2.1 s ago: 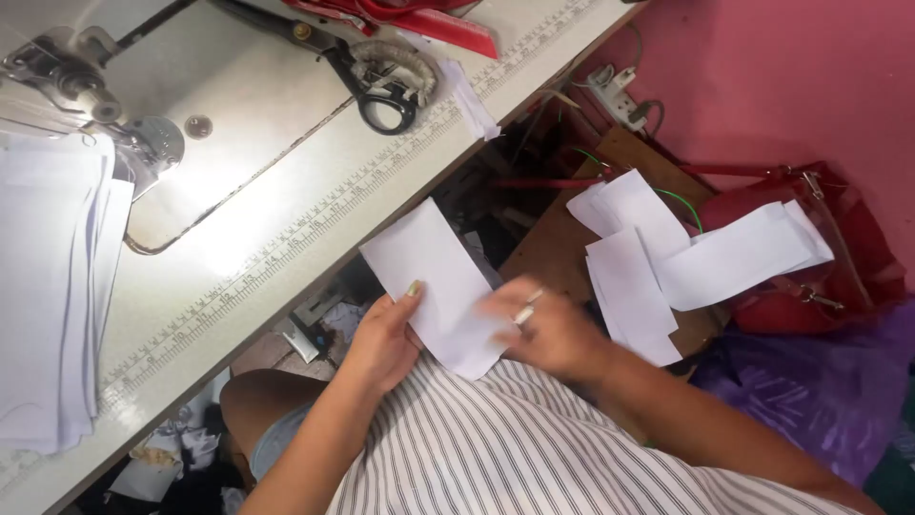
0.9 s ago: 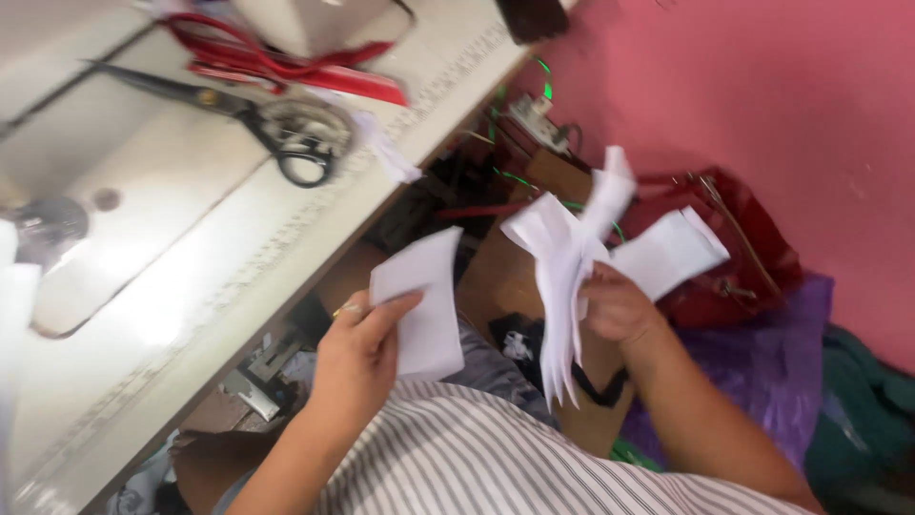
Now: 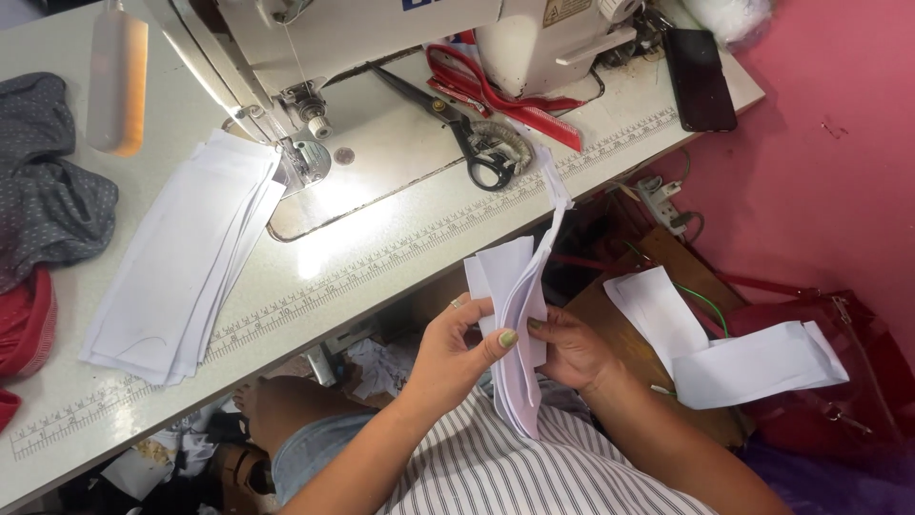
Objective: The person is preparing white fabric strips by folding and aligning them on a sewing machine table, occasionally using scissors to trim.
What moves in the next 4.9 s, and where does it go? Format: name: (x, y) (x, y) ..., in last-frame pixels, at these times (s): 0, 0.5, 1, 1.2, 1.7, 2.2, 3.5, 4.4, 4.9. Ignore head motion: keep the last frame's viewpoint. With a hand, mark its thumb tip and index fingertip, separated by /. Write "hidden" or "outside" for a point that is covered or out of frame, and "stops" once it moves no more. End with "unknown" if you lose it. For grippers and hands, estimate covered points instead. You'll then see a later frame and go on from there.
thin stack of white fabric strips: (495, 286) (471, 304) (485, 300) (490, 300) (502, 304) (502, 305) (453, 318) (152, 289) (138, 290)
bundle of white fabric strips: (520, 322) (511, 312) (487, 298) (490, 295) (502, 296) (500, 301) (453, 317) (149, 285) (139, 280)
chain of joined white fabric strips: (751, 365) (751, 365) (751, 365) (751, 365) (748, 350) (712, 303) (592, 296) (623, 229) (554, 192)
left hand: (521, 325)/(514, 308) (466, 295)/(482, 300) (460, 298)/(446, 276) (454, 297)/(440, 271) (467, 299)/(454, 277) (472, 298)/(460, 277) (435, 311)/(448, 285) (142, 299)/(162, 219) (494, 338)/(504, 257)
right hand: (526, 324)/(515, 313) (522, 313)/(507, 297) (505, 377)/(507, 358) (692, 365)/(703, 375) (767, 370)/(768, 372) (764, 337)/(757, 327) (624, 282)/(606, 263) (752, 228)/(775, 130) (676, 267)/(701, 114)

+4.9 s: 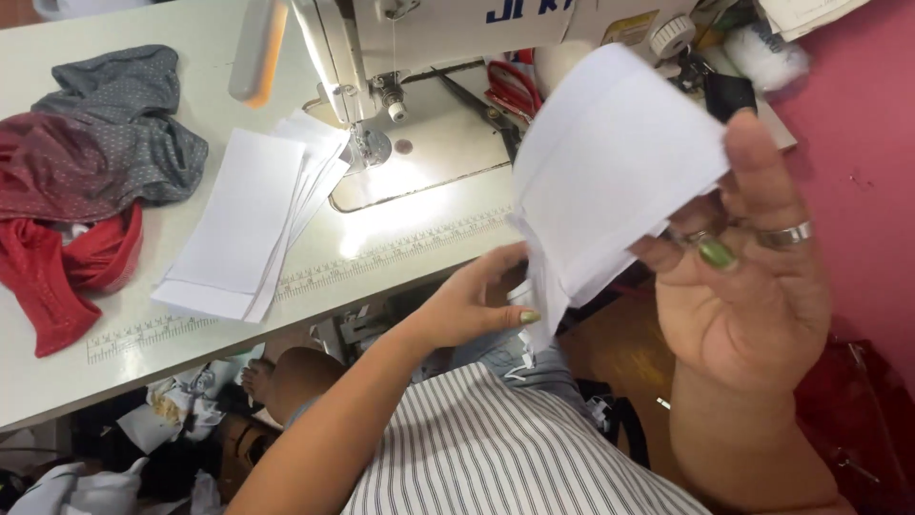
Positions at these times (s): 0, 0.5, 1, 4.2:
chain of joined white fabric strips: (608, 179) (668, 181) (655, 189) (348, 369)
left hand: (530, 313)/(544, 249) (530, 316)/(549, 294) (446, 272)/(469, 255) (43, 489)/(50, 497)
right hand: (706, 252)/(740, 126) (730, 221)/(828, 125) (750, 173)/(796, 133) (544, 281)/(545, 281)

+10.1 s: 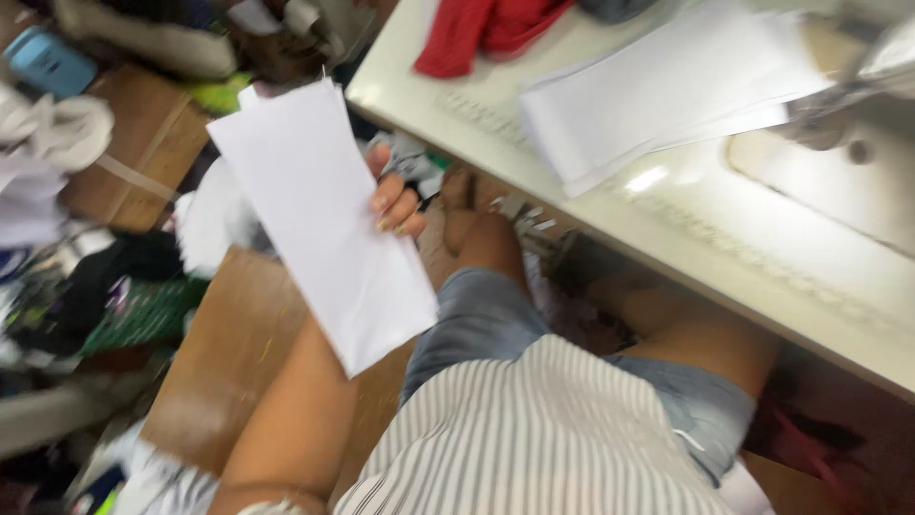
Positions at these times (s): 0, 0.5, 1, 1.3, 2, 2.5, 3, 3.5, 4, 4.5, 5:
stack of white fabric rectangles: (323, 222) (687, 369) (722, 320) (732, 369) (652, 116) (653, 91) stops
single white fabric strip: hidden hidden (717, 312) (857, 303) (842, 284) (881, 288) (787, 323) (713, 368) (733, 391) (722, 392) (721, 392)
left hand: (357, 170)/(385, 144) (618, 227)/(660, 253) (718, 286)/(714, 295) (744, 317)/(814, 288) (666, 161)/(703, 81) (772, 296)/(767, 268) (741, 322)/(746, 298) (714, 347)/(725, 338) (736, 348)/(731, 360) (738, 361)/(693, 353) (716, 353)/(713, 349)
right hand: (750, 414)/(737, 408) (749, 338)/(733, 326) (811, 306)/(804, 278) (862, 285)/(844, 265) outside outside (839, 318)/(840, 315) (825, 345)/(791, 344) (841, 363)/(814, 364) (800, 350)/(781, 349) outside

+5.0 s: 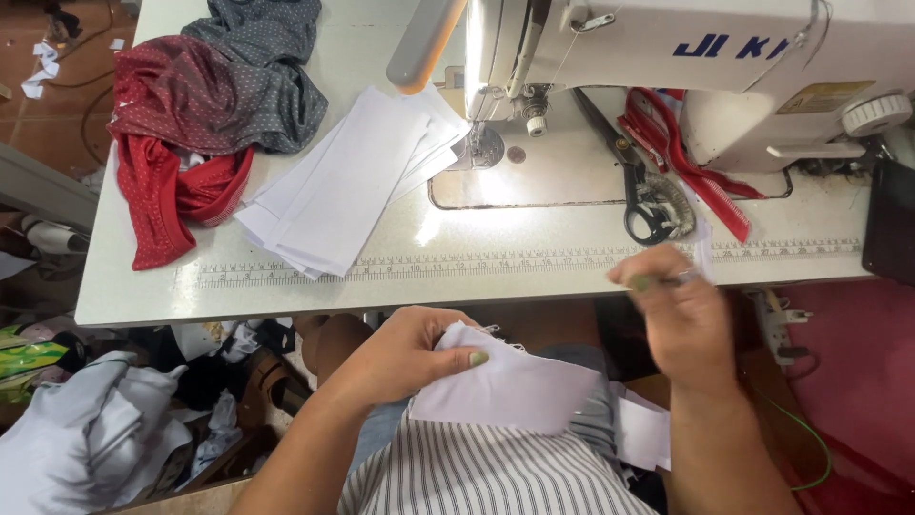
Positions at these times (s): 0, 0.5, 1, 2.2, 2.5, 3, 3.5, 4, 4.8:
black tailor scissors: (631, 163) (631, 163) (631, 163) (549, 336) (546, 338) (561, 339) (642, 208) (647, 201) (647, 201)
single white fabric strip: (503, 386) (488, 376) (504, 345) (474, 379) (471, 384) (479, 385) (483, 357) (488, 365) (472, 375)
left hand: (480, 360)/(485, 355) (475, 342)/(476, 355) (450, 305)/(478, 306) (425, 292)/(451, 319) (435, 301)/(455, 328) (444, 310)/(479, 327) (427, 292)/(468, 311) (481, 331)/(492, 321) (459, 338)/(461, 355)
right hand: (632, 285)/(623, 283) (563, 292)/(565, 301) (664, 236)/(654, 184) (582, 390)/(599, 328) (582, 397)/(599, 327) (598, 397)/(612, 335) (670, 268)/(664, 233) (506, 326)/(498, 325) (496, 341)/(490, 334)

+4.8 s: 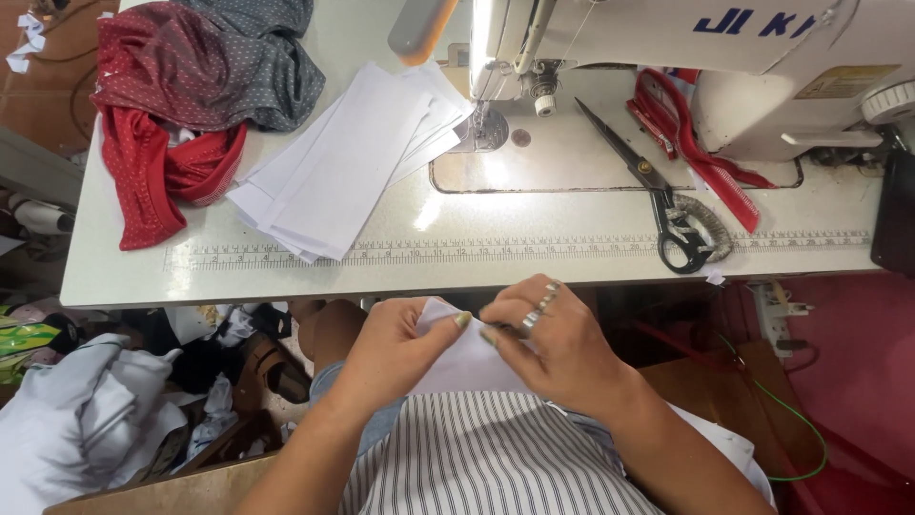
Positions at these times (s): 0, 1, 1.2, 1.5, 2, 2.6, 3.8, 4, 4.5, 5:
single white fabric strip: (469, 360) (492, 376) (477, 372) (469, 365) (474, 379) (473, 381) (495, 377) (494, 381) (480, 362) (500, 379)
left hand: (456, 323)/(458, 341) (445, 330)/(459, 339) (454, 327)/(467, 342) (429, 321)/(440, 337) (445, 338)/(445, 344) (456, 333)/(457, 347) (432, 314)/(438, 325) (416, 312)/(426, 322) (464, 337)/(470, 314) (450, 331)/(451, 322)
right hand: (494, 326)/(488, 319) (559, 318)/(542, 297) (504, 342)/(488, 336) (540, 332)/(527, 329) (527, 332)/(513, 335) (511, 339)/(501, 343) (551, 357)/(539, 344) (545, 353)/(557, 386) (513, 343)/(505, 342) (554, 306)/(542, 318)

